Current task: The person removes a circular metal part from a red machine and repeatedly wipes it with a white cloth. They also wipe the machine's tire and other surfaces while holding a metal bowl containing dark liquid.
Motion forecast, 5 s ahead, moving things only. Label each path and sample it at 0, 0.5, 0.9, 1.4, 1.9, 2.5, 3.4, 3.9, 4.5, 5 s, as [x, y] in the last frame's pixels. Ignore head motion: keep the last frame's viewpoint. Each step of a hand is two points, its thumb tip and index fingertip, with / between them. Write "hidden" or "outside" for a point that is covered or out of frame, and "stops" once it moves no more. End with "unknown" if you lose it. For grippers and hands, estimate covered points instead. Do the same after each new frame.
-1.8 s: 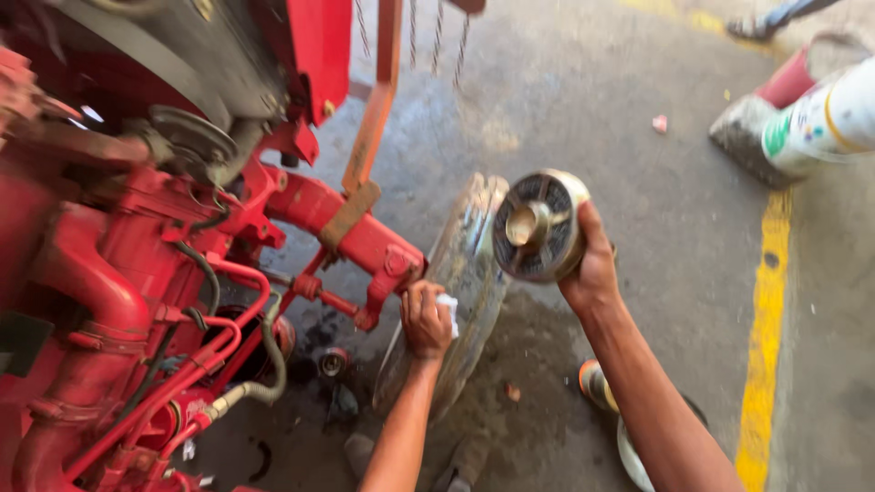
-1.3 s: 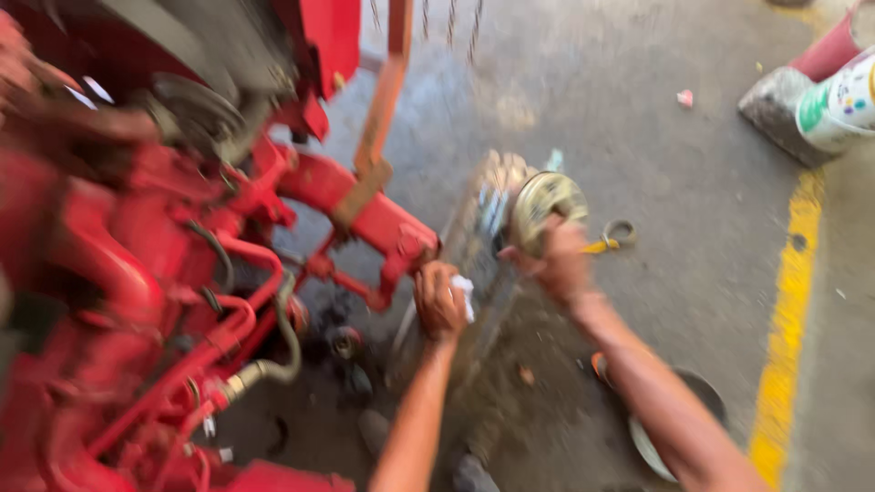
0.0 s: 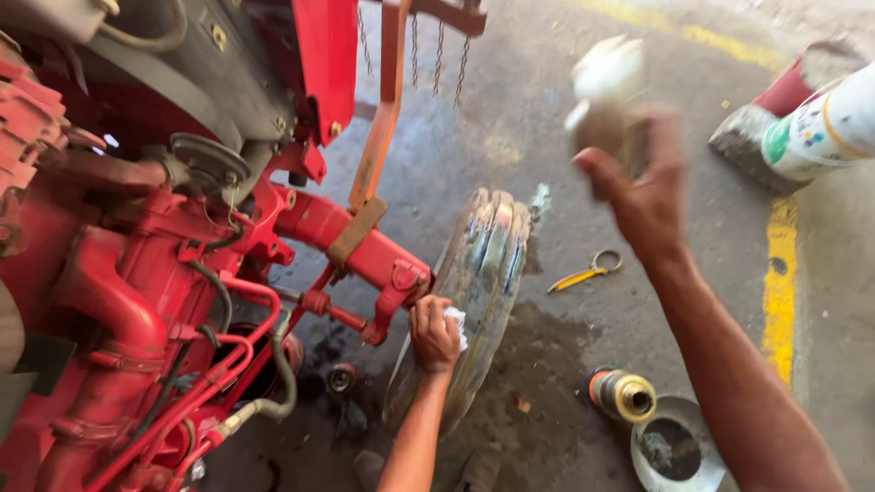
round metal mesh filter: [606, 109] [616, 91] [532, 223] [553, 256] [592, 381] [555, 441] [525, 459] [515, 456] [512, 454] [506, 451]
white cloth: [455, 327] [453, 331] [451, 332] [456, 357] [439, 335] [479, 446] [462, 440] [453, 437] [445, 449] [430, 447]
left hand: [446, 314]/[447, 303] [445, 316]/[446, 307] [446, 319]/[446, 309] [443, 323]/[437, 309] [424, 325]/[427, 312] [480, 400]/[478, 389] [498, 430]/[490, 429] [482, 417]/[470, 391] [479, 404]/[472, 397] [470, 406]/[457, 375]
right hand: [587, 161]/[619, 130] [585, 144]/[612, 119] [514, 246]/[534, 212] [511, 285]/[539, 257] [677, 371]/[608, 358] [625, 412]/[564, 415] [578, 417]/[529, 419] [575, 409]/[520, 417] [569, 407]/[516, 416] [560, 411]/[510, 415]

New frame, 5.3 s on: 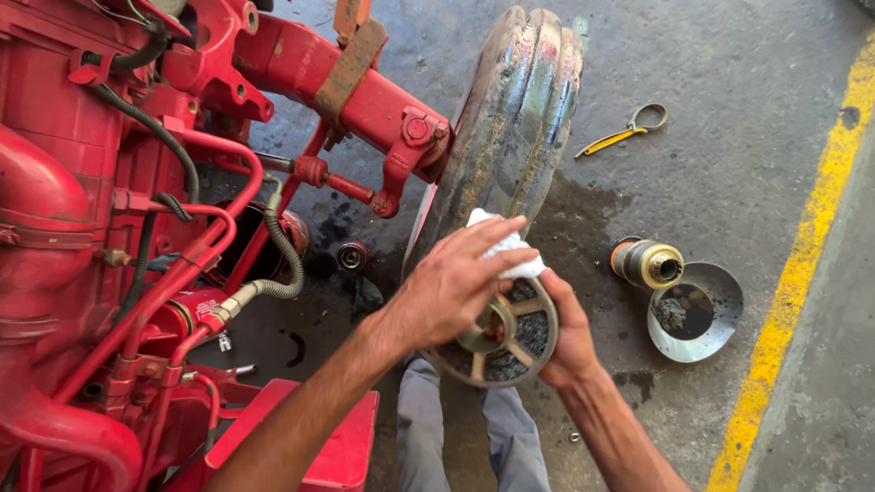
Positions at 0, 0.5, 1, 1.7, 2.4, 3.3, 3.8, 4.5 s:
round metal mesh filter: [495, 325] [535, 300] [559, 282] [551, 274] [531, 278] [535, 262] [523, 268] [531, 256]
white cloth: [506, 246] [486, 255] [498, 245] [448, 278] [444, 270] [462, 333] [458, 335] [460, 309]
left hand: [509, 286]/[532, 249] [478, 301]/[509, 262] [498, 288]/[531, 240] [431, 266]/[445, 267] [470, 258]/[461, 246] [473, 286]/[466, 253] [488, 291]/[458, 266] [483, 289]/[461, 256]
right hand: [552, 273]/[506, 271] [602, 271]/[552, 266] [642, 269]/[596, 249] [636, 255]/[575, 246] [619, 254]/[554, 259] [632, 248]/[559, 242] [620, 256]/[546, 252] [621, 241]/[552, 231]

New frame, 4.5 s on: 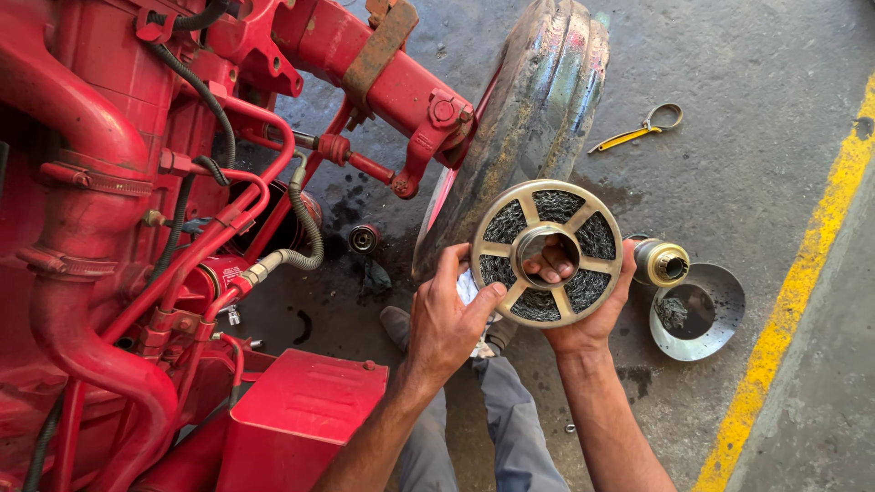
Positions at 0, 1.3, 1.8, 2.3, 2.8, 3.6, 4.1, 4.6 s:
round metal mesh filter: [547, 254] [490, 219] [495, 225] [492, 222] [491, 220] [784, 99] [692, 72] [656, 99]
white cloth: [473, 303] [450, 257] [458, 253] [460, 253] [458, 249] [477, 223] [449, 234] [444, 227]
left hand: [498, 285]/[477, 251] [478, 250]/[449, 215] [487, 251]/[458, 212] [485, 249]/[458, 212] [486, 246]/[456, 206] [483, 214]/[478, 201] [486, 224]/[481, 219] [499, 216]/[481, 211]
right hand: [639, 245]/[569, 231] [490, 237]/[512, 204] [492, 237]/[512, 208] [496, 234]/[512, 208] [505, 237]/[508, 214] [658, 174]/[716, 152] [611, 154]/[627, 131] [586, 151]/[620, 121]

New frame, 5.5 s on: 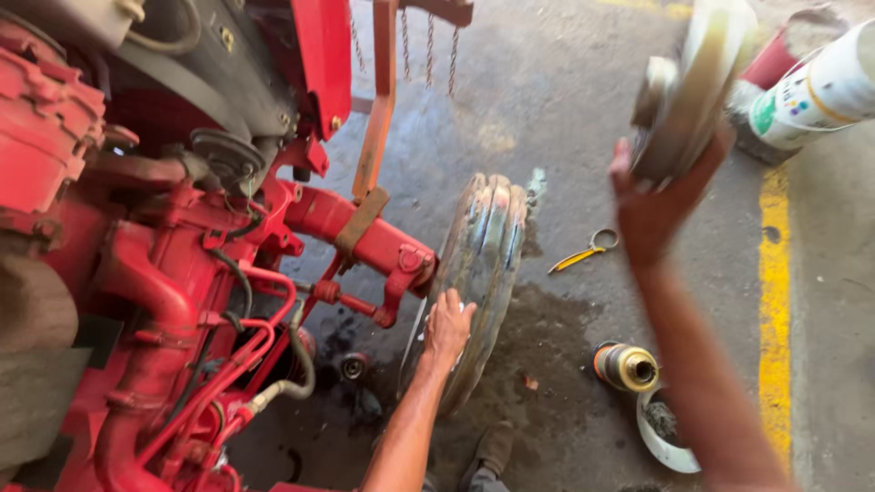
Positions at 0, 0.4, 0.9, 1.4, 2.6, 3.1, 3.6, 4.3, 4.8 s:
round metal mesh filter: [690, 89] [623, 60] [599, 98] [582, 203] [519, 339] [522, 340] [500, 312] [497, 313] [489, 323]
white cloth: [429, 325] [439, 333] [442, 338] [445, 323] [466, 313] [456, 405] [472, 393] [469, 377] [459, 386]
left hand: [474, 305]/[456, 300] [475, 315]/[457, 308] [475, 313]/[458, 306] [473, 301]/[456, 294] [471, 340]/[475, 322] [489, 352]/[469, 322] [489, 342]/[471, 328] [485, 337]/[457, 315] [472, 335]/[454, 323]
right hand: [598, 185]/[631, 170] [594, 126]/[644, 87] [572, 164]/[617, 123] [583, 228]/[590, 196] [561, 350]/[528, 339] [569, 348]/[531, 339] [484, 332]/[490, 318] [492, 327]/[499, 319] [486, 329]/[487, 315]

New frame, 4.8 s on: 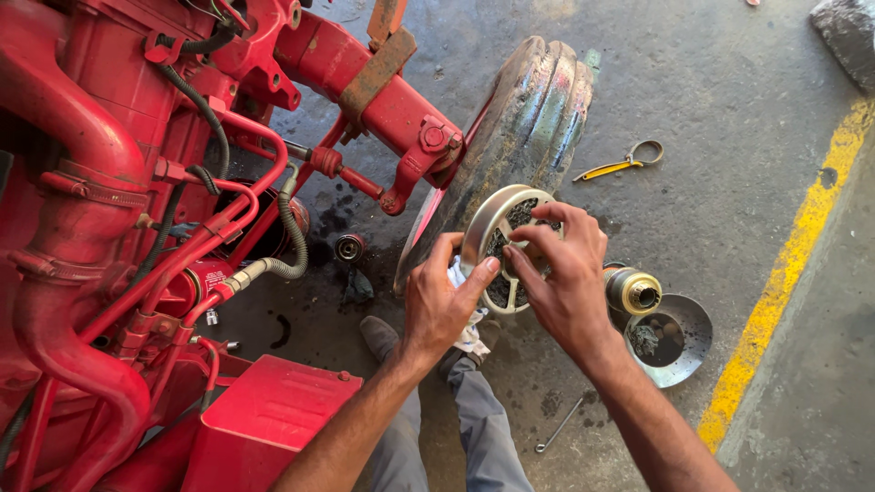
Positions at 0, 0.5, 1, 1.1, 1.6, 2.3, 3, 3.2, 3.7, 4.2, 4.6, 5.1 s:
round metal mesh filter: [517, 249] [515, 252] [516, 260] [515, 263] [524, 277] [522, 271] [531, 260] [541, 255] [561, 231] [565, 229] [558, 233] [555, 237]
white cloth: [468, 312] [466, 318] [462, 322] [461, 324] [462, 331] [449, 328] [455, 312] [455, 284] [471, 255] [442, 281] [475, 269] [461, 247]
left hand: [495, 259]/[473, 241] [493, 255]/[473, 244] [491, 255]/[474, 253] [490, 256]/[472, 255] [490, 260]/[476, 269] [472, 262]/[475, 263] [484, 229]/[476, 222] [468, 218]/[464, 205] [504, 290]/[511, 273] [465, 267]/[442, 278] [498, 254]/[494, 234] [500, 238]/[489, 234]
right hand: [511, 255]/[516, 240] [508, 249]/[507, 237] [503, 260]/[503, 241] [501, 262]/[509, 247] [509, 240]/[518, 236] [593, 218]/[570, 207] [603, 239]/[548, 243] [618, 239]/[564, 231] [643, 235]/[584, 222] [646, 238]/[592, 219] [632, 248]/[585, 226] [615, 269]/[599, 233]

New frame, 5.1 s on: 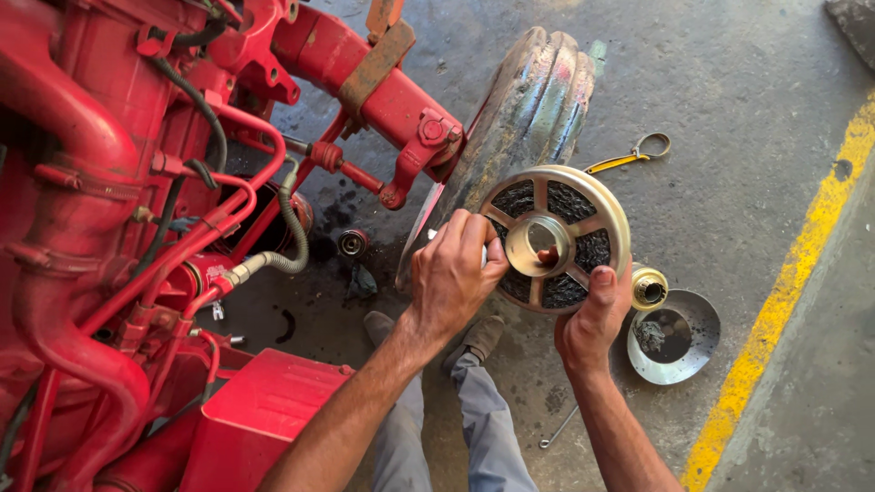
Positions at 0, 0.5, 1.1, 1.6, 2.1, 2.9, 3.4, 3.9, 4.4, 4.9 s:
round metal mesh filter: [552, 239] [565, 239] [565, 241] [579, 241] [569, 243] [556, 262] [581, 125] [595, 113] [600, 116] [624, 81]
white cloth: [458, 249] [472, 272] [484, 275] [478, 266] [462, 244] [457, 304] [441, 232] [442, 243] [437, 246] [434, 239]
left hand: [497, 240]/[486, 236] [497, 246]/[488, 244] [502, 240]/[493, 238] [495, 247]/[492, 229] [523, 256]/[519, 248] [506, 267]/[496, 214] [483, 192]/[478, 188] [480, 211]/[477, 204] [476, 221]/[473, 211] [480, 210]/[479, 201]
right hand: [612, 273]/[597, 236] [627, 272]/[612, 241] [612, 280]/[613, 251] [626, 279]/[628, 250] [612, 283]/[622, 248] [590, 281]/[566, 247] [589, 177]/[601, 133] [564, 155]/[591, 126] [580, 151]/[598, 137] [601, 121]/[630, 99]

